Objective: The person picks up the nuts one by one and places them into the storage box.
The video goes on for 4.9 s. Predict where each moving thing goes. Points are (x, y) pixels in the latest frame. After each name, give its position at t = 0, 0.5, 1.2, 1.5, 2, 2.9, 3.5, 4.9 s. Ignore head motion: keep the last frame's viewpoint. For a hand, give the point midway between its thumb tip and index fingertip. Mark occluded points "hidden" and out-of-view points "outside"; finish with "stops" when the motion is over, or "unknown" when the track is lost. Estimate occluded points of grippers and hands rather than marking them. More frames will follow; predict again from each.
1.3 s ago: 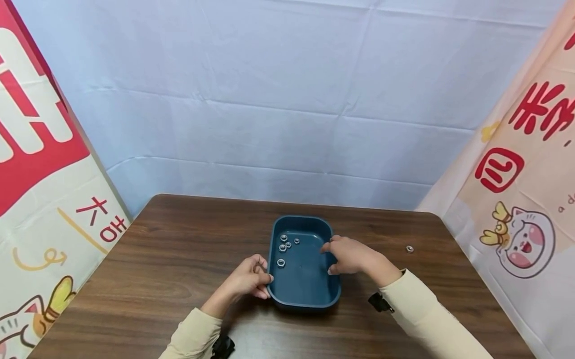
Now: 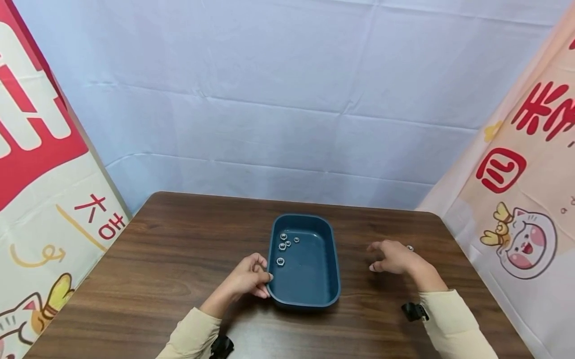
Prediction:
right hand: (375, 259) (390, 260) (405, 257) (410, 251) (416, 241) (416, 249) (412, 250) (414, 242)

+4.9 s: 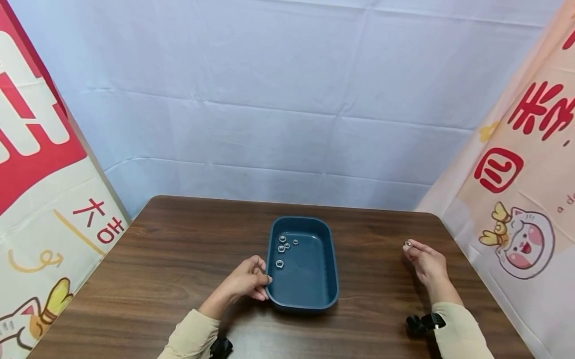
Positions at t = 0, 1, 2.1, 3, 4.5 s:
small silver metal nut: (408, 243) (375, 240) (340, 243) (320, 242) (295, 256)
right hand: (412, 243) (378, 240) (344, 242) (326, 242) (303, 257)

